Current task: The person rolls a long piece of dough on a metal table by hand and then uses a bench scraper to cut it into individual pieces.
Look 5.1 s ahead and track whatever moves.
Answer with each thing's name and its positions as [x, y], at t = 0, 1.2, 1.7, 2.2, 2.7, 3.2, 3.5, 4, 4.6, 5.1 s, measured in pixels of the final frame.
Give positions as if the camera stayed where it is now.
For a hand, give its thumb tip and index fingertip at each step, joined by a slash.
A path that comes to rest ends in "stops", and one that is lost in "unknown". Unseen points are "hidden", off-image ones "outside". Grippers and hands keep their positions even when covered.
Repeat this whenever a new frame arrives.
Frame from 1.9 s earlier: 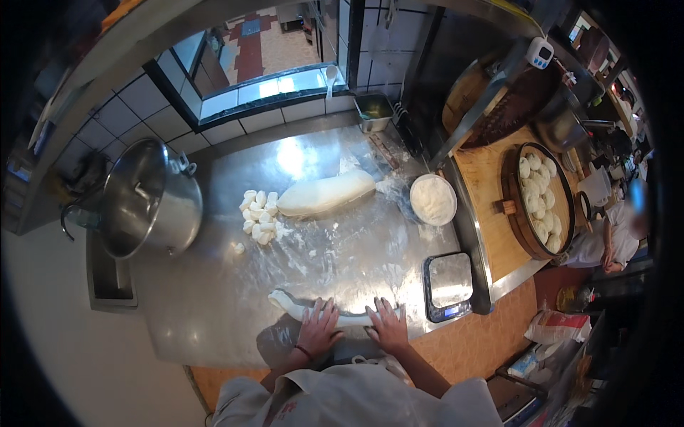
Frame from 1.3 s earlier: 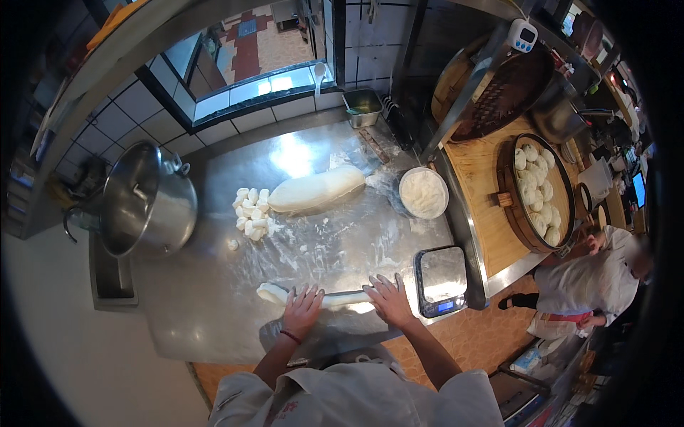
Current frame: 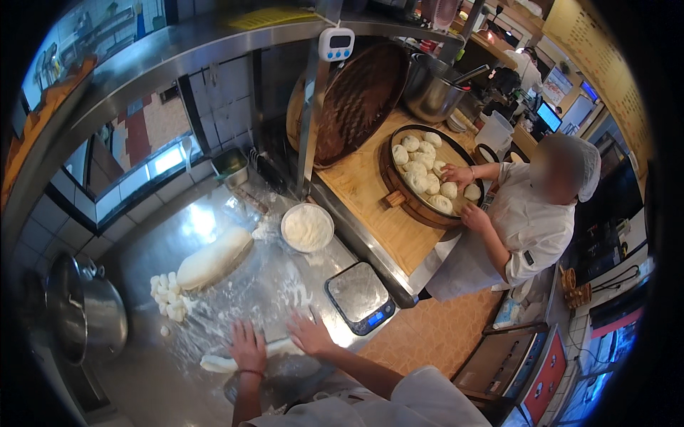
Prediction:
long rope of dough: [271, 349] [264, 361] [265, 337] [266, 340] [270, 354] [269, 351] [267, 350] [264, 351] stops
left hand: [263, 337]/[250, 323] [281, 372]/[276, 357] [268, 334]/[248, 317] [267, 331]/[245, 314] [280, 359]/[265, 341] [280, 363]/[268, 344] [263, 363]/[255, 345] [290, 354]/[279, 335] [304, 335]/[296, 326] [301, 344]/[293, 328]
right hand: [292, 338]/[289, 322] [292, 361]/[285, 350] [289, 335]/[284, 315] [296, 344]/[291, 326] [302, 350]/[294, 333] [303, 351]/[296, 335] [313, 344]/[306, 331] [310, 348]/[305, 334] [290, 321]/[286, 313] [281, 315]/[282, 323]

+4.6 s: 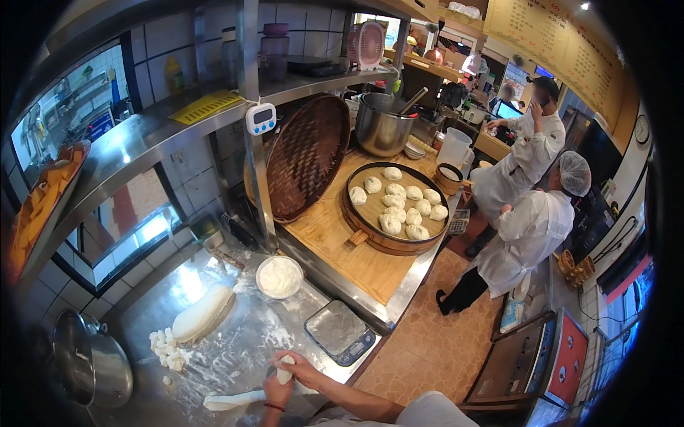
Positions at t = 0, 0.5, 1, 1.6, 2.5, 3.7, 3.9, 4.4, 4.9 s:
left hand: [295, 374]/[286, 367] [294, 383]/[285, 369] [301, 376]/[290, 369] [295, 368]/[289, 368] [283, 385]/[275, 386] [221, 414]/[212, 404] [221, 417]/[212, 411] [223, 417]/[217, 410] [218, 414]/[215, 411]
right hand: [277, 362]/[273, 355] [266, 356]/[269, 363] [272, 351]/[272, 357] [281, 345]/[273, 339] [285, 348]/[289, 354] [307, 340]/[311, 349] stops

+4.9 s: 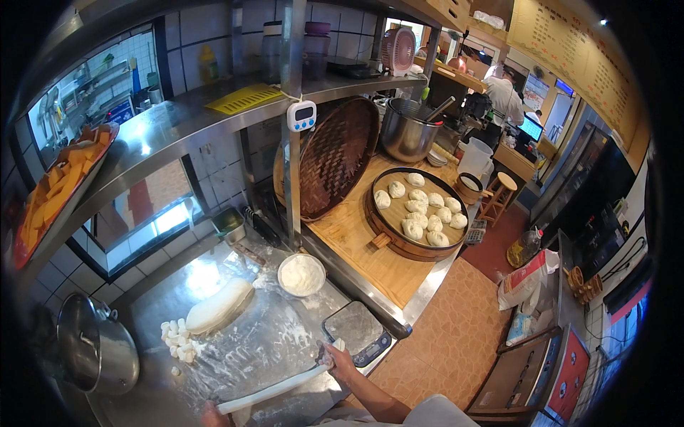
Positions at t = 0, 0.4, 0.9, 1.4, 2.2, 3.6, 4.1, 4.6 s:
left hand: [224, 408]/[222, 404] [220, 413]/[218, 410] [228, 410]/[220, 412] [256, 412]/[244, 405] [255, 409]/[243, 397] [265, 387]/[256, 382] [263, 387]/[256, 383] [257, 390]/[250, 385]
right hand: [325, 344]/[327, 350] [324, 344]/[325, 348] [325, 346]/[325, 347] [325, 347]/[324, 352] [306, 370]/[305, 354] stops

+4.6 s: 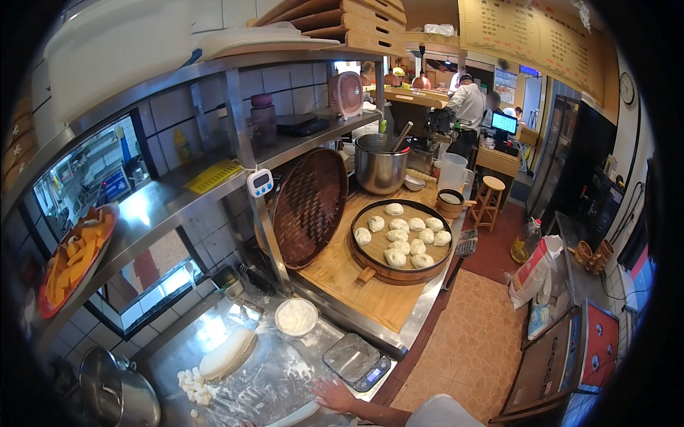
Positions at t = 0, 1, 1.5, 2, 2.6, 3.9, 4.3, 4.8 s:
long rope of dough: [293, 416] [287, 416] outside [277, 414] [282, 423] stops
left hand: [272, 424]/[265, 421] [274, 415]/[260, 405] outside outside outside outside/[273, 418] stops
right hand: [317, 401]/[310, 388] [300, 401]/[293, 387] [321, 417]/[314, 405] [309, 403]/[301, 388] [334, 401]/[326, 392] stops

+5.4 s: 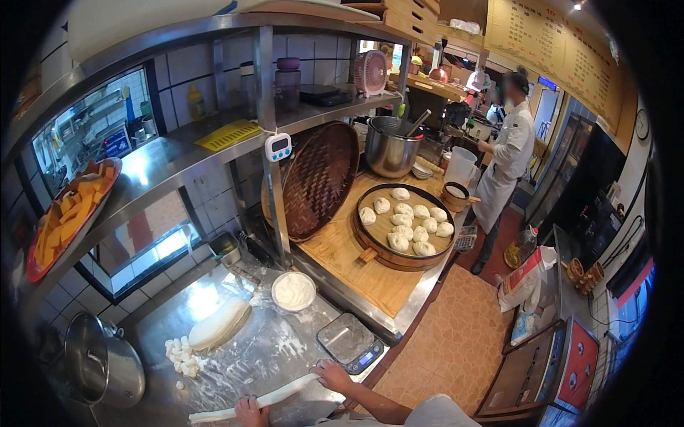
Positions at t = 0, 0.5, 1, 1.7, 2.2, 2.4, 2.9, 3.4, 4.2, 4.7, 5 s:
long rope of dough: [269, 398] [270, 398] [269, 399] [261, 409] [249, 393] [262, 404] [256, 401] [279, 415] [257, 408] [261, 409] [256, 406]
left hand: [270, 410]/[257, 399] [270, 409]/[256, 398] [269, 410]/[257, 399] [286, 401]/[271, 388] [256, 379]/[238, 367] [277, 402]/[261, 388] [269, 386]/[254, 375] [286, 413]/[278, 403] [306, 387]/[295, 377] stops
right hand: [319, 379]/[312, 371] [319, 380]/[312, 371] [317, 376]/[312, 369] [292, 395]/[282, 382] [283, 364]/[279, 347] [297, 380]/[288, 364] [290, 380]/[281, 362] [312, 411]/[298, 400] [301, 384]/[293, 375] [287, 366]/[280, 367] [279, 361]/[279, 373]

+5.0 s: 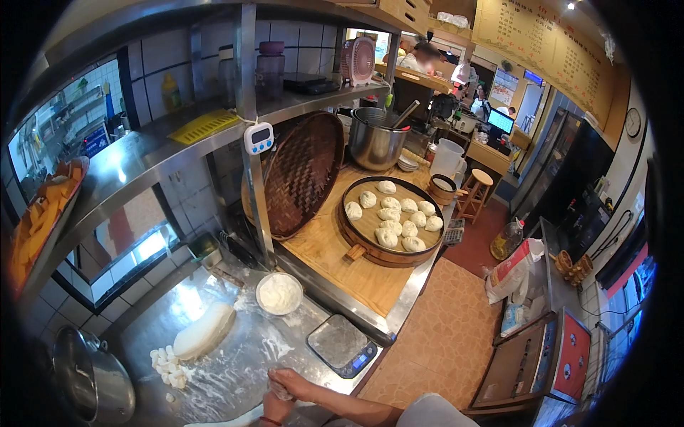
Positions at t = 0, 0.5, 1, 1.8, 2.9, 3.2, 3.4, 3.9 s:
long rope of dough: [250, 416] [253, 416] [253, 414] [277, 396] [253, 410] [251, 418] [254, 409] [247, 410]
left hand: [300, 394]/[290, 379] [308, 396]/[296, 387] [302, 385]/[292, 380] [287, 398]/[278, 392] [258, 415]/[254, 413] [258, 421]/[253, 417] outside/[238, 425] outside
right hand: [270, 370]/[272, 382] [288, 361]/[288, 373] [288, 368]/[274, 368] [273, 377]/[267, 381] [256, 384]/[255, 385] [260, 381]/[262, 387] [265, 366]/[271, 375] [286, 354]/[289, 362]

